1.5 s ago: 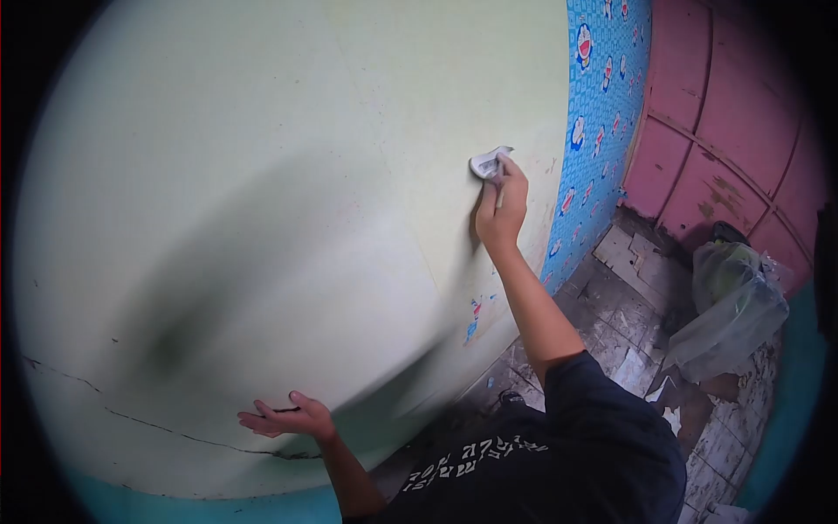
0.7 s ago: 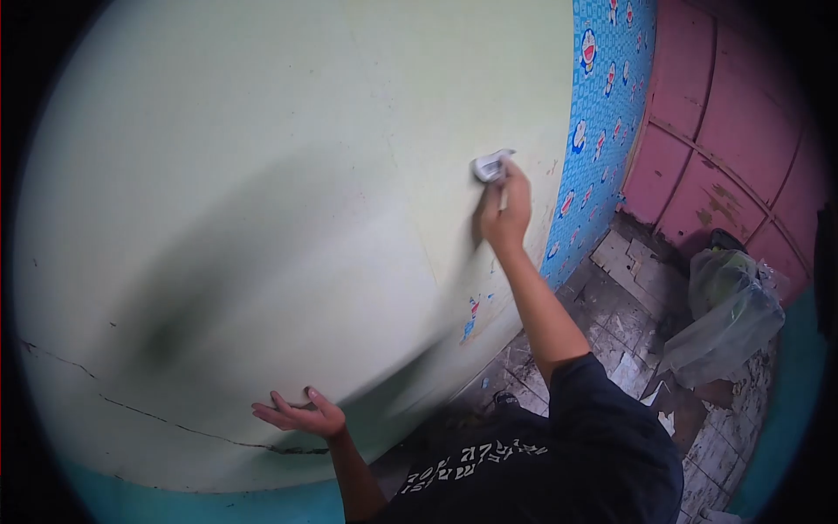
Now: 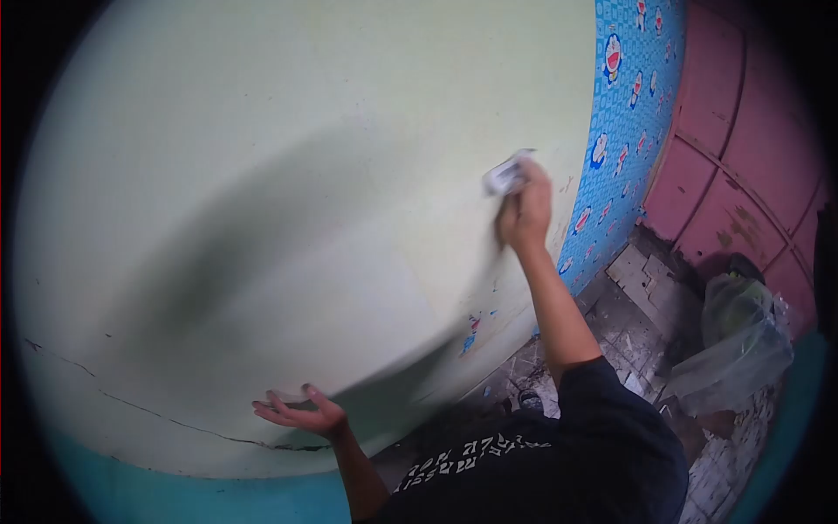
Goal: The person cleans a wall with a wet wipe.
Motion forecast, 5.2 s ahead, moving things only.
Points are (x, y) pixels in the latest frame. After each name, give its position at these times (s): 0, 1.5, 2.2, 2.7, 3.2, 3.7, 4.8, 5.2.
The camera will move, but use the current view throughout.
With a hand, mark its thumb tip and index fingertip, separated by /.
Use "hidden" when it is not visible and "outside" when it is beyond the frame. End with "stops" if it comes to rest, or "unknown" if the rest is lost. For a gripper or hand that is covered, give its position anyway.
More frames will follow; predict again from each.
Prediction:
folded white printed wipe: (505, 174) (547, 164) (552, 155) (562, 145) (572, 139) (581, 129) (561, 142) (548, 154)
left hand: (305, 390)/(267, 392) (423, 287)/(374, 306) (438, 268)/(370, 306) (439, 275)/(372, 309) (436, 277)/(372, 311) (437, 281)/(376, 311) (349, 335)/(295, 373) (336, 338)/(290, 366)
right hand: (511, 189)/(513, 180) (557, 176)/(558, 167) (562, 168)/(563, 147) (567, 156)/(570, 145) (576, 148)/(578, 135) (574, 144)/(578, 137) (555, 152)/(563, 137) (548, 164)/(548, 154)

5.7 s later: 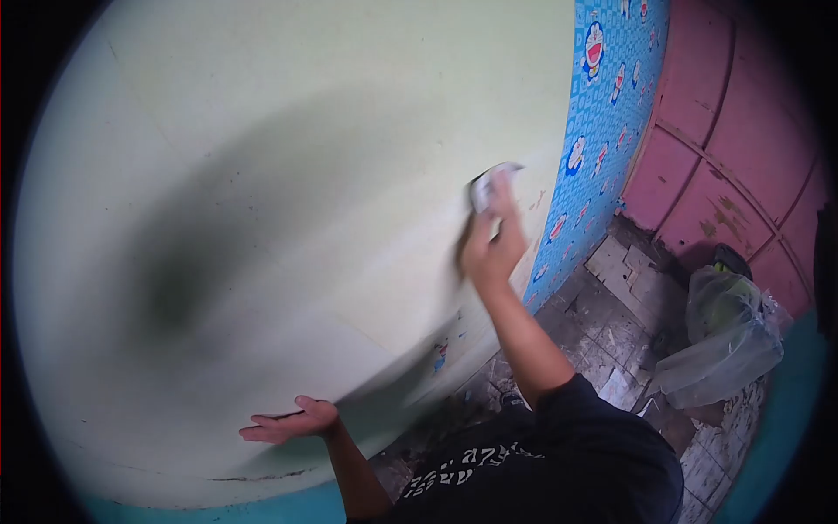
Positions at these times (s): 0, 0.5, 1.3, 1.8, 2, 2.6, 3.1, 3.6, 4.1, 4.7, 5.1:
folded white printed wipe: (488, 187) (509, 189) (432, 231) (477, 206) (396, 257) (395, 254) (432, 226) (442, 215) (376, 276) (461, 208) (453, 222)
right hand: (487, 208)/(490, 186) (496, 206)/(510, 182) (439, 247)/(426, 235) (455, 230)/(455, 202) (398, 282)/(378, 266) (394, 284)/(374, 271) (426, 250)/(412, 234) (436, 246)/(422, 222) (383, 298)/(364, 290) (452, 235)/(445, 216) (439, 243)/(431, 221)

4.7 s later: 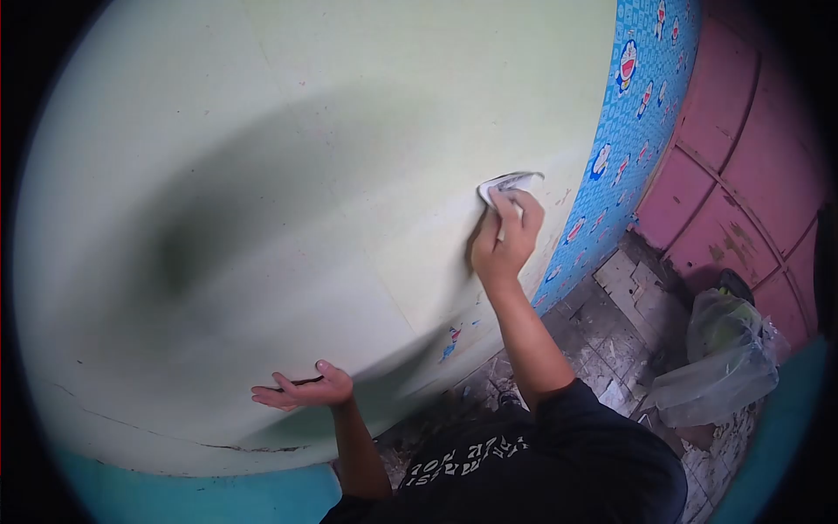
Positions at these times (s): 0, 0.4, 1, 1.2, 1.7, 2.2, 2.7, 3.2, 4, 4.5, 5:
folded white printed wipe: (503, 187) (495, 199) (466, 206) (441, 221) (454, 212) (447, 216) (417, 241) (453, 216) (491, 219) (496, 213) (473, 213)
right hand: (491, 212)/(488, 192) (478, 218)/(476, 194) (461, 229)/(459, 211) (440, 246)/(436, 231) (449, 233)/(446, 218) (440, 242)/(436, 227) (421, 262)/(421, 248) (448, 235)/(450, 226) (480, 232)/(489, 225) (483, 231)/(490, 224) (463, 231)/(468, 219)

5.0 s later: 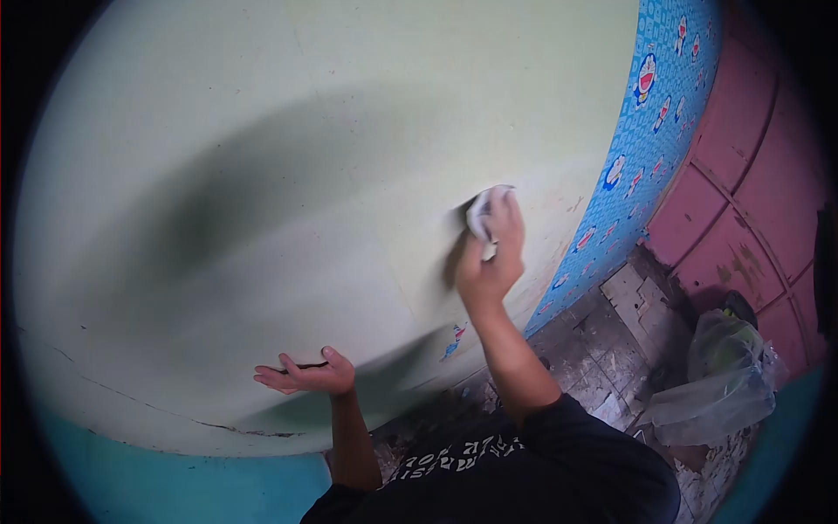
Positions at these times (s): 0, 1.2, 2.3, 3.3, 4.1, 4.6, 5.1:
folded white printed wipe: (486, 211) (481, 203) (438, 233) (603, 165) (614, 139) (596, 169) (611, 144)
left hand: (324, 348)/(276, 353) (321, 348)/(276, 353) (325, 349)/(281, 352) (334, 348)/(291, 356) (472, 262)/(435, 267) (489, 236)/(454, 235) (485, 238)/(450, 236)
right hand: (475, 228)/(480, 217) (475, 229)/(471, 199) (435, 252)/(417, 225) (588, 177)/(589, 153) (604, 155)/(603, 132) (604, 172)/(593, 163) (610, 157)/(600, 146)

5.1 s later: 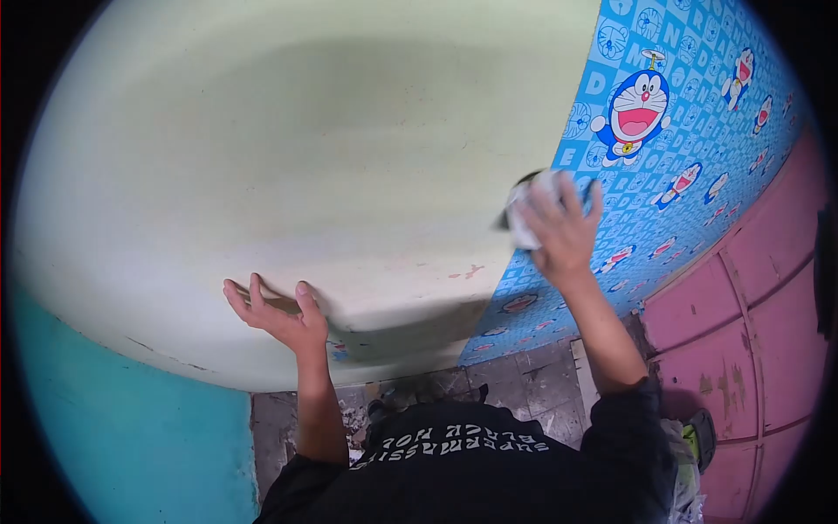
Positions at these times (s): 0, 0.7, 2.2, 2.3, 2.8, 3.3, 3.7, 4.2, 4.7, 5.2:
folded white printed wipe: (534, 208) (562, 197) (512, 223) (496, 235) (525, 197) (533, 199) (557, 192) (486, 221) (543, 206) (400, 238)
left hand: (298, 284)/(251, 275) (299, 283)/(252, 275) (294, 282)/(251, 278) (297, 283)/(253, 277) (296, 284)/(252, 279) (298, 285)/(253, 279) (300, 290)/(256, 282) (284, 306)/(239, 294) (184, 306)/(148, 306) (173, 320)/(147, 302)
right hand: (527, 227)/(510, 208) (550, 213)/(543, 186) (516, 234)/(504, 213) (505, 251)/(486, 234) (520, 217)/(510, 187) (520, 218)/(518, 184) (532, 215)/(545, 178) (492, 239)/(485, 206) (510, 227)/(528, 198) (398, 257)/(398, 222)

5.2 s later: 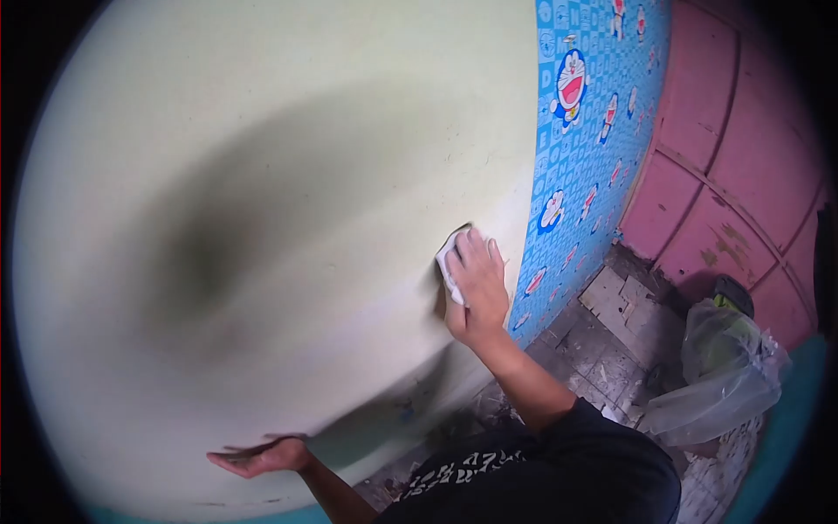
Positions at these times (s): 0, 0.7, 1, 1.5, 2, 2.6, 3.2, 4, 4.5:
folded white printed wipe: (454, 262) (452, 256) (434, 276) (504, 221) (435, 268) (464, 246) (502, 217) (437, 280) (504, 223)
left hand: (257, 458)/(214, 455) (257, 449)/(218, 458) (255, 442)/(222, 444) (255, 442)/(224, 446) (254, 441)/(226, 442) stops
right hand: (460, 279)/(446, 250) (461, 269)/(452, 235) (435, 298)/(420, 271) (491, 250)/(497, 218) (445, 288)/(426, 264) (463, 259)/(457, 236) (502, 244)/(493, 219) (455, 289)/(440, 265) (491, 250)/(488, 224)

